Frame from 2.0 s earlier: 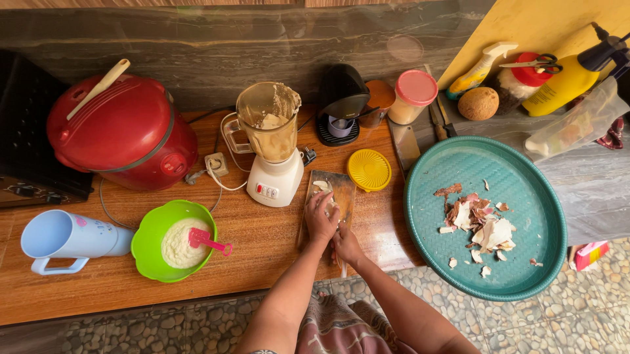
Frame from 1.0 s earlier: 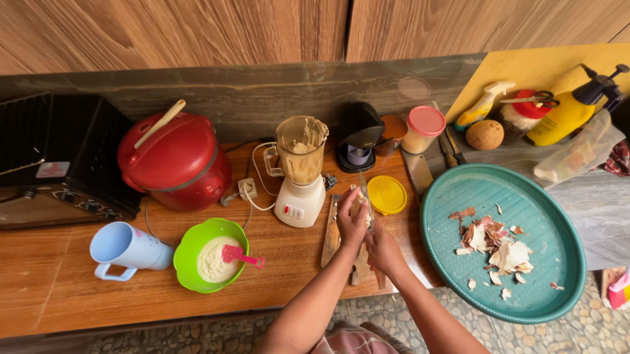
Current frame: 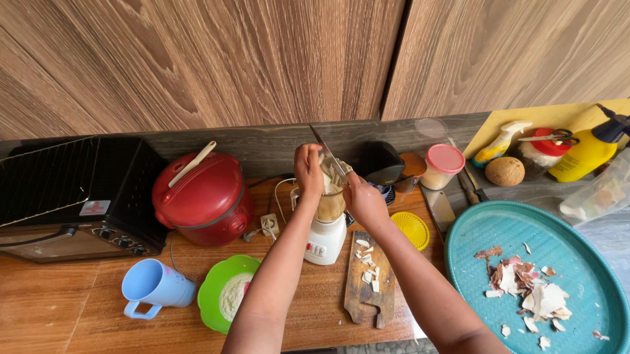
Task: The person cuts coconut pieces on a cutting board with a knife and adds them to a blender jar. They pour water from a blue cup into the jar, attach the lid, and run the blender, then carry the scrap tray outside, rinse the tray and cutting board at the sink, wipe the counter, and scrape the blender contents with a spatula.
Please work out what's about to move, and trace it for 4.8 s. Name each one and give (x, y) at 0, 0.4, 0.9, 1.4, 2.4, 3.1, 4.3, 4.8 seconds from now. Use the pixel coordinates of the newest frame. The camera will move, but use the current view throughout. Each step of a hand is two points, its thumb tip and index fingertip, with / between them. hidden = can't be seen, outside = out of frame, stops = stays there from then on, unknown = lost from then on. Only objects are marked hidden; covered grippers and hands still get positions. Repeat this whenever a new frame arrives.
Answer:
orange-handled knife: (332, 159) (373, 178) (385, 244) (384, 283) (371, 289) (364, 200) (369, 271) (376, 261)
handful of white coconut pieces: (368, 265) (368, 265) (368, 265) (369, 257) (367, 250) (353, 164) (320, 176) (320, 176)
left hand: (312, 147)/(320, 149) (299, 163)/(302, 153) (351, 258)/(352, 246) (363, 257)/(360, 239) (368, 254)/(364, 240) (356, 171)/(345, 154) (353, 265)/(352, 256) (365, 241)/(363, 237)
right hand: (345, 187)/(351, 184) (375, 204)/(374, 210) (393, 251)/(394, 254) (383, 293)/(391, 291) (366, 290)/(370, 281) (364, 215)/(370, 203) (374, 287)/(377, 284) (379, 273)/(381, 272)

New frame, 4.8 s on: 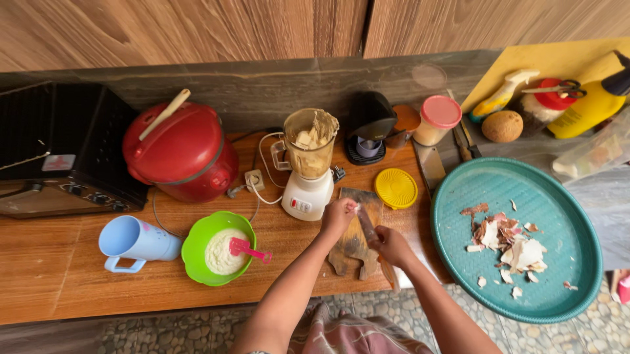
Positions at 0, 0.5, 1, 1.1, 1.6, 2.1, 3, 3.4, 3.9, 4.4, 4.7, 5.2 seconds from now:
orange-handled knife: (368, 228) (337, 139) (366, 210) (360, 224) (352, 224) (363, 231) stops
light blue plastic cup: (138, 240) (138, 240) (138, 240) (138, 240) (138, 240) (138, 240) (94, 228) (240, 164) (263, 150) (254, 141) stops
left hand: (357, 211)/(355, 206) (311, 128)/(313, 126) (326, 208)/(325, 201) (329, 227)/(329, 221) (270, 265)/(270, 259) (121, 296)/(115, 291) (74, 243)/(92, 248) (237, 160)/(223, 170) (316, 142)/(289, 140) (313, 141)/(290, 132) stops
right hand: (370, 243)/(372, 242) (354, 164)/(354, 156) (364, 225)/(365, 228) (357, 235)/(363, 234) (338, 229)/(344, 215) (277, 252)/(276, 248) (294, 231)/(292, 229) (350, 208)/(348, 204) (390, 203)/(386, 200) stops

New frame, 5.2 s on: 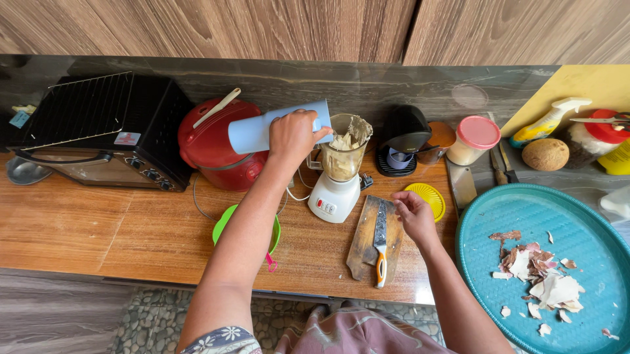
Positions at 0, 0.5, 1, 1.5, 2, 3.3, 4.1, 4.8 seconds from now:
light blue plastic cup: (280, 128) (281, 128) (281, 127) (281, 131) (275, 157) (166, 229) (172, 230) (172, 230)
round yellow lid: (427, 201) (427, 201) (427, 201) (427, 201) (422, 204) (330, 127) stops
left hand: (331, 133)/(312, 123) (331, 133)/(313, 125) (331, 134)/(314, 125) (323, 129)/(301, 126) (248, 157)/(254, 169) (153, 245)/(165, 239) (293, 214)/(295, 206) (321, 227)/(310, 203)
right hand: (395, 201)/(393, 199) (393, 203)/(391, 201) (394, 205)/(392, 203) (417, 217)/(414, 215) (424, 217)/(420, 217) (363, 122)/(369, 127) (325, 138)/(322, 127) (325, 139)/(321, 127)

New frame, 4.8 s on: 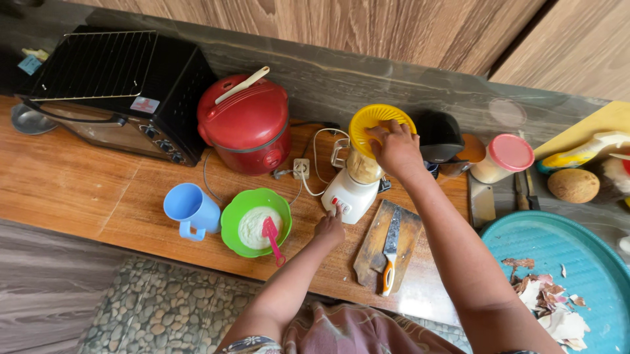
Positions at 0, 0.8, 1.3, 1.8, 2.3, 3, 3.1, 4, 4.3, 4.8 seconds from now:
orange-handled knife: (391, 243) (391, 243) (391, 243) (391, 243) (391, 243) (391, 243) (390, 242) (427, 258) (419, 263) (429, 271)
wooden cutting board: (388, 245) (388, 245) (388, 245) (388, 245) (388, 245) (388, 245) (388, 245) (390, 246) (386, 250) (382, 258)
left hand: (343, 230)/(335, 203) (338, 227)/(340, 205) (340, 170)/(340, 162) (368, 135)/(364, 136) (375, 136)/(372, 134) (391, 146)/(392, 127) (383, 163)/(383, 147) (372, 248)/(364, 245) (369, 239)/(365, 245) (364, 246)/(359, 251)
right hand: (372, 144)/(369, 130) (374, 147)/(370, 131) (384, 146)/(370, 133) (392, 140)/(387, 125) (411, 137)/(402, 129) (397, 256)/(405, 257) (389, 263)/(404, 262) (417, 279)/(421, 275) (414, 286)/(415, 281) (423, 291)/(427, 288)

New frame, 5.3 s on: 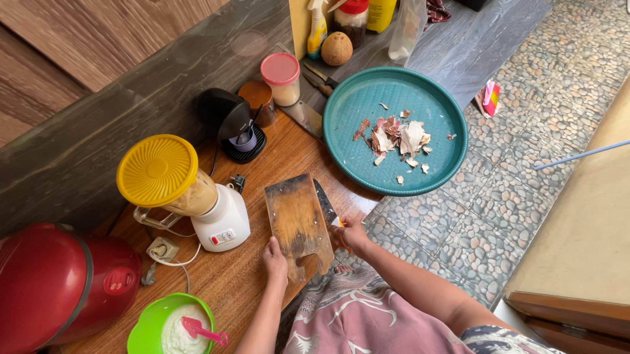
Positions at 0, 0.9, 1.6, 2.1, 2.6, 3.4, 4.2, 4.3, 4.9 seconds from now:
orange-handled knife: (327, 208) (342, 195) (518, 190) outside outside outside outside outside outside
wooden cutting board: (298, 224) (287, 218) (301, 214) stops
round teal tray: (395, 131) (395, 131) (395, 132) (517, 140) (619, 123) outside outside outside (605, 6)
pile of coconut peel scraps: (399, 138) (399, 138) (394, 139) (498, 149) (588, 135) outside (598, 18) (598, 17) (577, 26)
left hand: (273, 237)/(279, 239) (275, 236)/(262, 230) (362, 175)/(351, 175) (449, 152)/(442, 145) (541, 97)/(538, 93) (591, 25)/(578, 27) (584, 18)/(566, 19) (581, 16)/(564, 18) (575, 27)/(559, 29)
right hand: (336, 229)/(335, 223) (348, 217)/(347, 212) (490, 217)/(492, 216) outside/(617, 202) outside outside outside outside (622, 19)/(621, 21)

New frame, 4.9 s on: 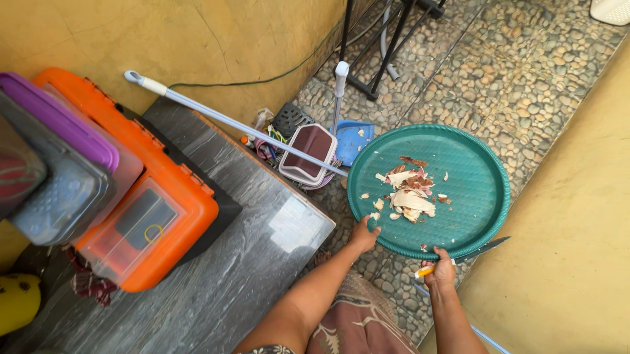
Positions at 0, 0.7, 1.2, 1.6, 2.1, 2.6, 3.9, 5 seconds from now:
orange-handled knife: (474, 253) (460, 214) (422, 165) (394, 146) (418, 145) (444, 141) (253, 281) outside
round teal tray: (428, 192) (430, 165) (398, 126) (369, 123) (384, 115) (390, 120) outside outside
pile of coconut peel scraps: (408, 192) (387, 154) (377, 134) (348, 152) (348, 152) (348, 152) (348, 152) hidden
left hand: (378, 228)/(366, 214) (384, 222)/(374, 210) (389, 201)/(379, 191) (382, 197)/(373, 187) (386, 199)/(377, 190) (392, 194)/(384, 185) outside outside
right hand: (434, 241)/(434, 243) (428, 207)/(431, 209) (407, 161)/(416, 157) (381, 158)/(391, 153) (405, 150)/(411, 150) (427, 154)/(434, 154) (261, 326)/(266, 321) outside

